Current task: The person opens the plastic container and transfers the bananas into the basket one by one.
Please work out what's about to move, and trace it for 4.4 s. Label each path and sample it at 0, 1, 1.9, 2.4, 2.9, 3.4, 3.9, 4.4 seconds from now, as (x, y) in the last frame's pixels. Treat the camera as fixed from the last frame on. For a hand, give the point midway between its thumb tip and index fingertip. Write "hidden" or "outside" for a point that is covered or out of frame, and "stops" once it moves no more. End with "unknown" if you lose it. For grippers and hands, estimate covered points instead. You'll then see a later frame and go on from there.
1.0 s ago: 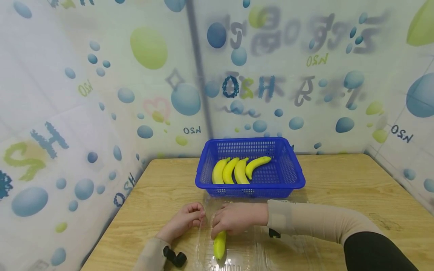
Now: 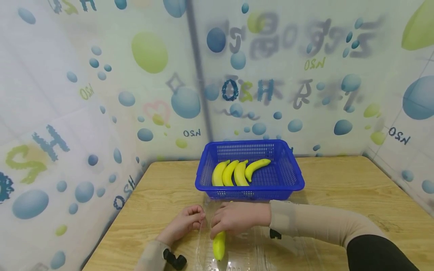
yellow banana: (220, 237) (219, 236) (221, 231) (223, 227) (225, 223) (226, 218) (229, 213) (231, 206)
right hand: (214, 234) (213, 234) (217, 228) (219, 225) (221, 220) (222, 215) (224, 211) (226, 205)

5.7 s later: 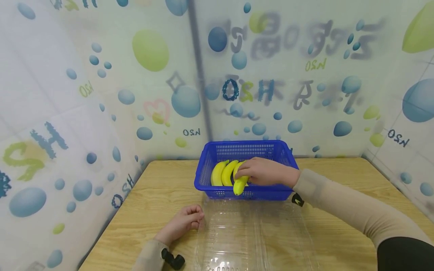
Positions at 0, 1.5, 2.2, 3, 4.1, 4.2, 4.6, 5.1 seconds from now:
yellow banana: (242, 179) (258, 172) (261, 177) (265, 178) stops
right hand: (239, 179) (253, 172) (256, 177) (259, 179) (262, 183) (262, 183) (261, 184) (260, 180)

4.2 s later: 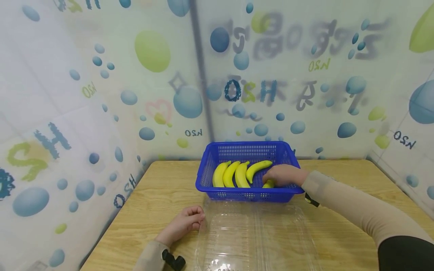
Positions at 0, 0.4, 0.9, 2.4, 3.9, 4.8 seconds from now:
right hand: (264, 185) (263, 185) (262, 181) (272, 175) (266, 178) (265, 180)

